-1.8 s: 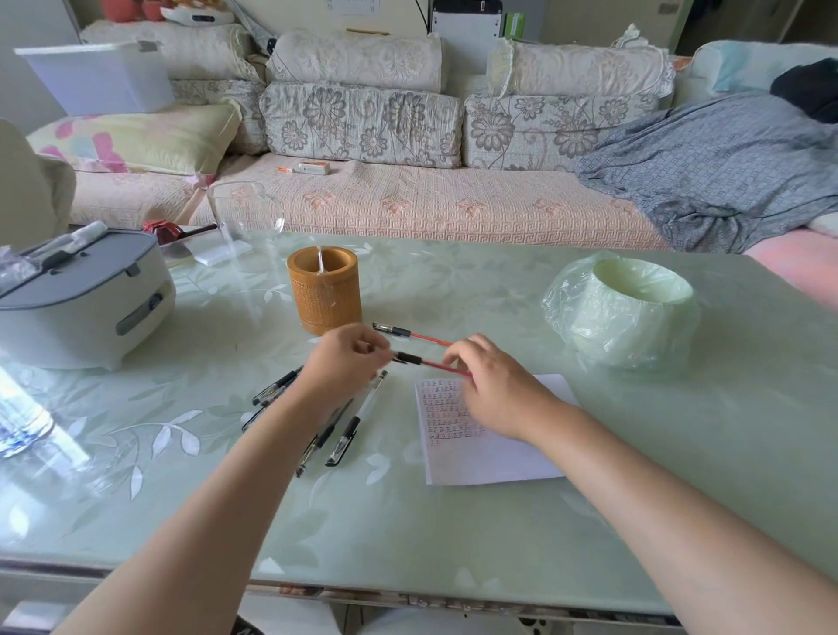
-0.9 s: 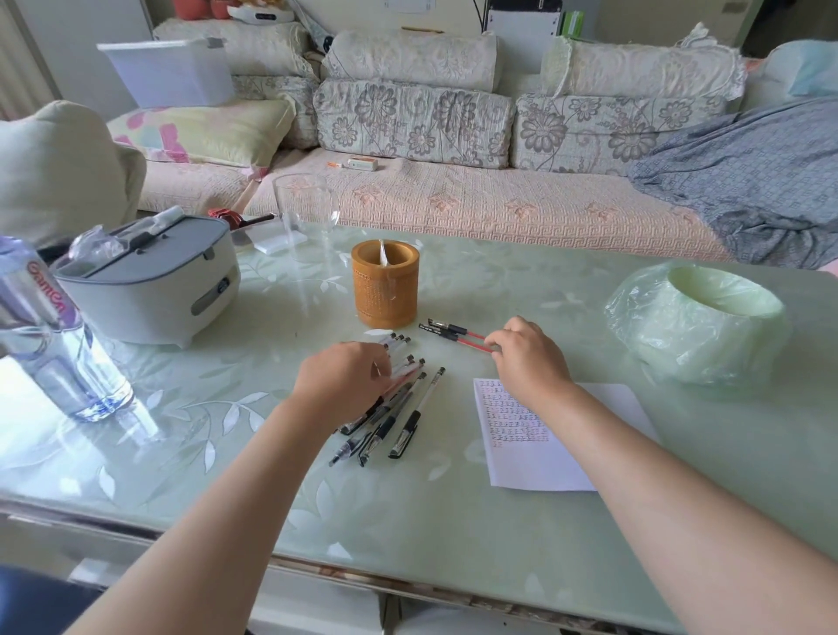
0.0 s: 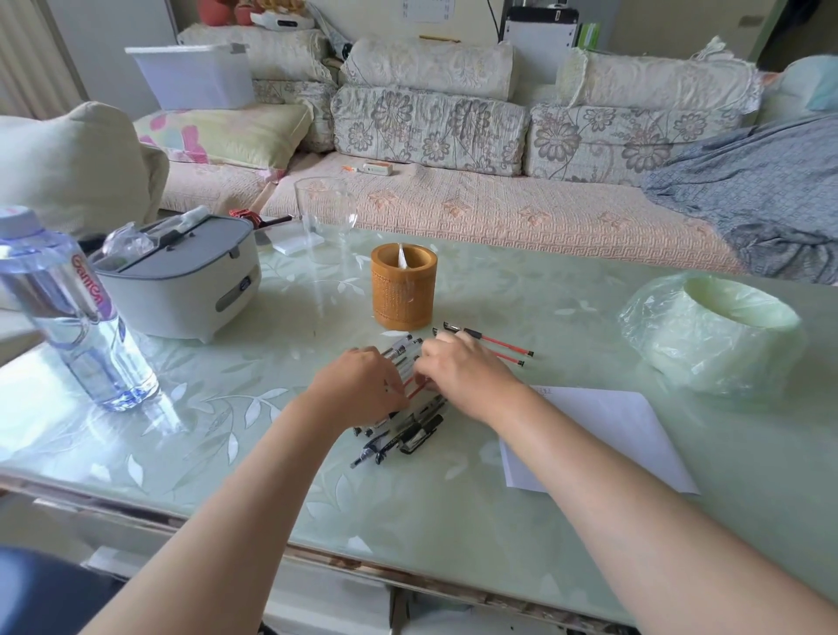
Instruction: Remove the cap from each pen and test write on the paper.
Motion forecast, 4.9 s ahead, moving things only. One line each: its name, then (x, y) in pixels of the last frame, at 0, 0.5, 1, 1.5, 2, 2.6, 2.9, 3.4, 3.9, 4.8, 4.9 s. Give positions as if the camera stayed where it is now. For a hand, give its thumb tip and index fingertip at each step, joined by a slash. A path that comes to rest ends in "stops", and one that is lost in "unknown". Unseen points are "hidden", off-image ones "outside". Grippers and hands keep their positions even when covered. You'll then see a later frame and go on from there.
red gel pen: (409, 394) (465, 375) (522, 391) (568, 415) (570, 411) (585, 440) (573, 425) (579, 410) (584, 427) (581, 435) (582, 434)
bunch of black gel pens: (397, 412) (399, 395) stops
clear pen cap with black clip: hidden (423, 370) (472, 378) (511, 400) (511, 390) (498, 407) stops
left hand: (411, 398)/(406, 394) (439, 377)/(441, 373) (491, 385)/(487, 381) (522, 408)/(533, 408) (516, 398)/(527, 401) (484, 405)/(495, 401) (499, 411)/(502, 390) (513, 429)/(506, 393) (521, 433)/(506, 391) stops
right hand: (439, 364)/(423, 371) (459, 374)/(445, 373) (502, 385)/(494, 391) (535, 409)/(546, 428) (531, 398)/(538, 413) (564, 415)/(530, 408) (539, 409)/(520, 387) (536, 442)/(536, 433) (526, 441)/(545, 441) (532, 449)/(546, 448) (532, 449)/(545, 447)

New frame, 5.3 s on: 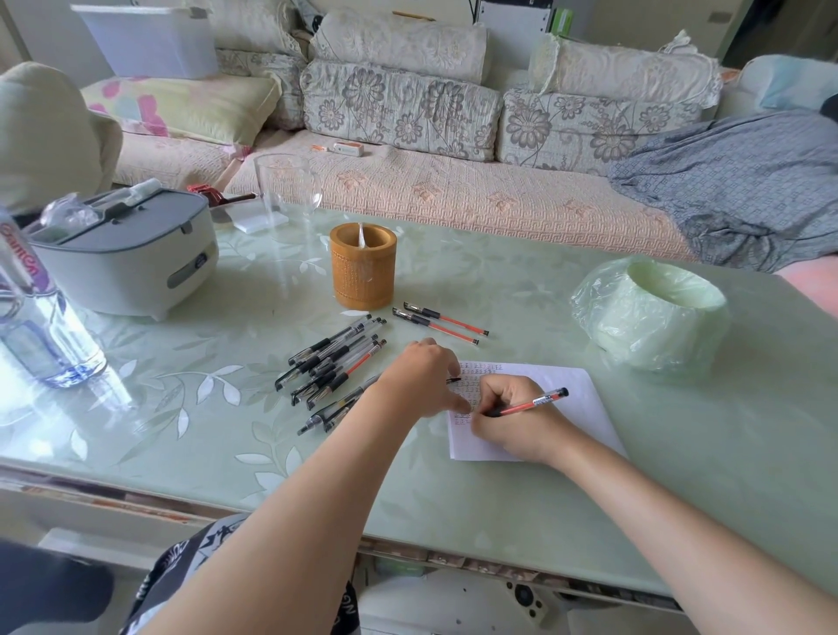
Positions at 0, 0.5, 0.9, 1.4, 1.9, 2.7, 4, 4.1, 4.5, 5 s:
red gel pen: (522, 406) (526, 408) (526, 404) (522, 365) (514, 364) (498, 387) (485, 368) (463, 355) (445, 336) (427, 327)
clear pen cap with black clip: (452, 380) (452, 380) (451, 380) (447, 383) (448, 357) (463, 397) (442, 355) (416, 338) (414, 322) (398, 314)
left hand: (471, 408)/(456, 368) (471, 408)/(457, 368) (470, 408)/(457, 369) (443, 388)/(446, 374) (440, 357)/(446, 353) (478, 386)/(472, 404) (452, 359)/(450, 371) (430, 342)/(432, 351) (353, 352)/(358, 354) (358, 361)/(353, 355)
right hand: (481, 423)/(494, 419) (480, 423)/(490, 422) (481, 420)/(494, 417) (503, 371)/(479, 353) (490, 366)/(487, 351) (462, 405)/(506, 400) (471, 379)/(468, 356) (482, 369)/(469, 354) (465, 346)/(459, 341) (447, 332)/(447, 332)

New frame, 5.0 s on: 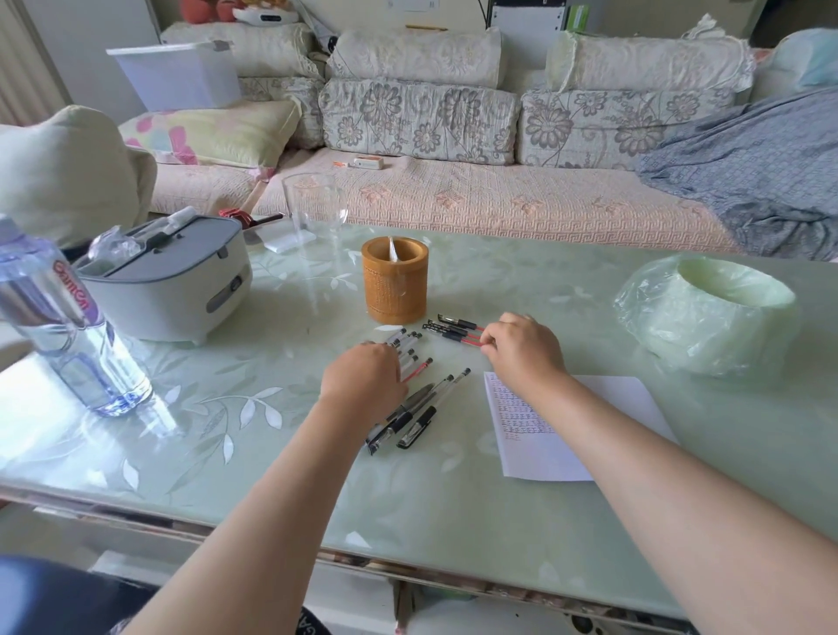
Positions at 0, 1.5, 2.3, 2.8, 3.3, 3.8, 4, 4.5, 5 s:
red gel pen: (411, 374) (569, 415) (581, 411) (576, 412) (586, 404) (592, 401) (595, 409) (591, 413) (593, 416)
left hand: (397, 378)/(391, 372) (507, 402)/(509, 395) (511, 399)/(516, 399) (489, 391)/(489, 387) (474, 399)/(487, 396) (515, 418)/(497, 383) (515, 419)/(499, 381) (521, 422)/(500, 380) (520, 424)/(497, 382)
right hand: (486, 344)/(486, 344) (536, 407)/(516, 401) (525, 396)/(530, 413) (543, 401)/(516, 377) (535, 391)/(523, 384) (536, 425)/(545, 423) (535, 430)/(544, 427) (531, 430)/(546, 430) (534, 435)/(551, 433)

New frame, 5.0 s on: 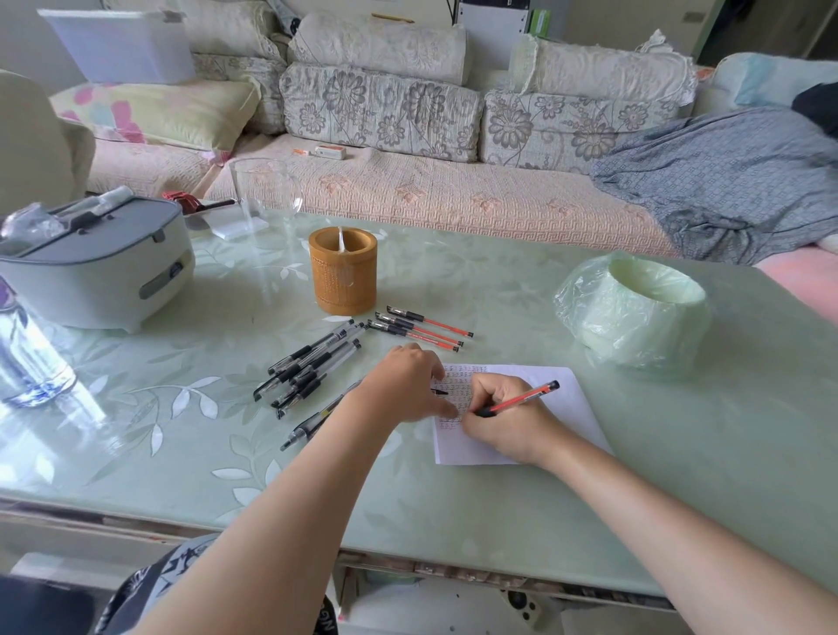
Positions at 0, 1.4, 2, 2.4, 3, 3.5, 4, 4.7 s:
red gel pen: (513, 401) (513, 405) (521, 376) (506, 379) (492, 370) (486, 376) (489, 404) (455, 323)
bunch of black gel pens: (309, 371) (309, 371) (309, 371) (309, 371) (309, 371) (309, 371) (309, 371) (324, 388)
clear pen cap with black clip: (439, 391) (439, 391) (432, 390) (438, 365) (447, 368) (451, 379) (452, 416) (424, 308)
left hand: (458, 412)/(439, 372) (459, 410)/(441, 370) (432, 390)/(431, 372) (420, 360)/(428, 367) (432, 358)/(439, 372) (446, 371)/(447, 388) (468, 409)/(463, 425) (393, 394)/(358, 325)
right hand: (469, 421)/(484, 419) (471, 426)/(484, 420) (492, 376)/(470, 360) (493, 358)/(491, 334) (476, 367)/(463, 362) (470, 373)/(461, 377) (451, 415)/(495, 421) (474, 329)/(461, 322)

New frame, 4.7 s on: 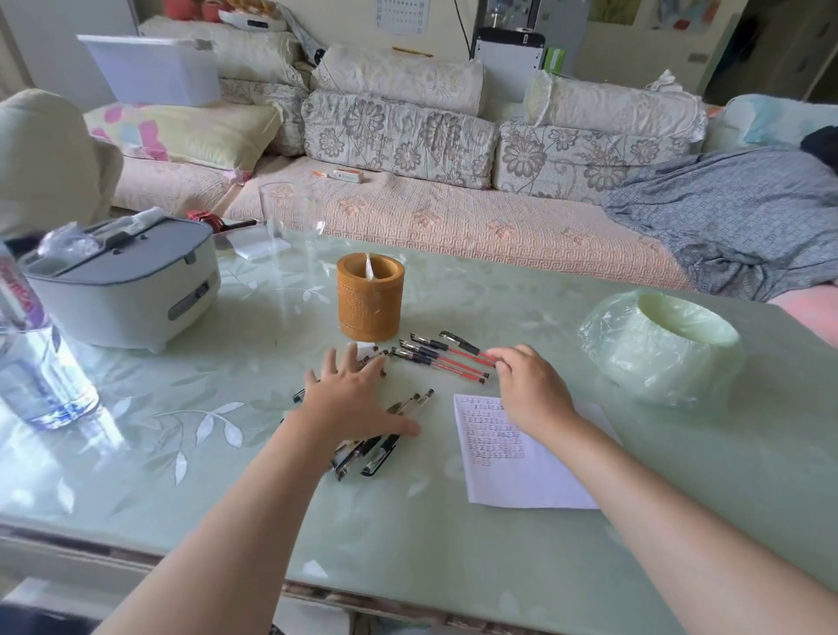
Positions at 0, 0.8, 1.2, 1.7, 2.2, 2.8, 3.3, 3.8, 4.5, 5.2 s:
red gel pen: (437, 365) (416, 356) (412, 359) (420, 361) (428, 362) stops
red gel pen: (453, 351) (430, 347) (433, 349) (437, 351) stops
black gel pen with clear barrel: (397, 433) (397, 433) (397, 433) (387, 437) (468, 403) (502, 421) (519, 423) (522, 423) (543, 423) (546, 443)
bunch of black gel pens: (351, 419) (358, 423) (353, 424) (352, 424) (332, 415) stops
clear pen cap with black clip: hidden hidden (376, 457) (370, 460) (432, 404) (472, 411) (479, 409) (475, 422) stops
left hand: (421, 427)/(384, 353) (385, 398)/(359, 368) (357, 385)/(351, 360) (339, 388)/(337, 380) (434, 402)/(446, 401) (490, 419)/(484, 411) (494, 420)/(497, 417) (468, 416)/(471, 409) (486, 437)/(471, 409) (495, 444)/(471, 408)
right hand: (502, 362)/(487, 353) (422, 361)/(434, 345) (403, 362)/(403, 349) (408, 421)/(391, 419) (491, 411)/(480, 401) (497, 416)/(504, 432) (507, 414)/(499, 416) (533, 417)/(517, 412) (513, 447)/(512, 438) (504, 456)/(519, 455)

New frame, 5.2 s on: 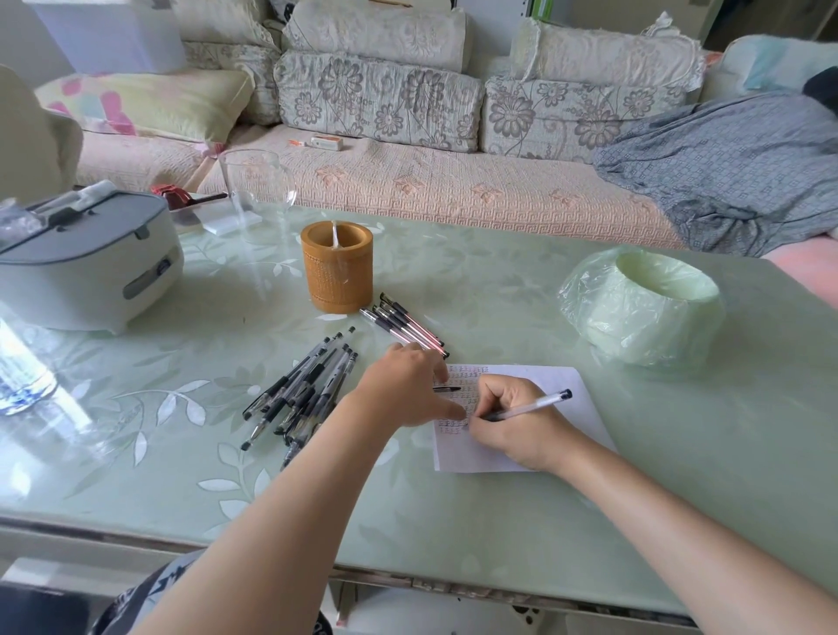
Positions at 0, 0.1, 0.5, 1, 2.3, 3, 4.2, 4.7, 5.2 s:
black gel pen with clear barrel: (522, 408) (521, 410) (522, 412) (525, 409) (523, 397) (524, 389) (550, 412) (591, 341) (692, 228)
clear pen cap with black clip: (445, 389) (445, 389) (446, 388) (446, 388) (443, 389) (452, 371) (506, 421) (562, 323) (695, 192)
left hand: (467, 412)/(444, 377) (467, 412)/(444, 376) (465, 413)/(443, 378) (465, 414)/(441, 377) (451, 399)/(444, 378) (439, 354)/(446, 365) (535, 418)/(525, 430) (546, 326)/(557, 344) (562, 383)/(550, 351)
right hand: (474, 423)/(489, 421) (474, 425)/(489, 421) (475, 427)/(493, 422) (474, 426)/(494, 422) (474, 402)/(480, 397) (506, 374)/(507, 354) (513, 423)/(562, 423) (594, 350)/(583, 337) (688, 220)/(689, 208)

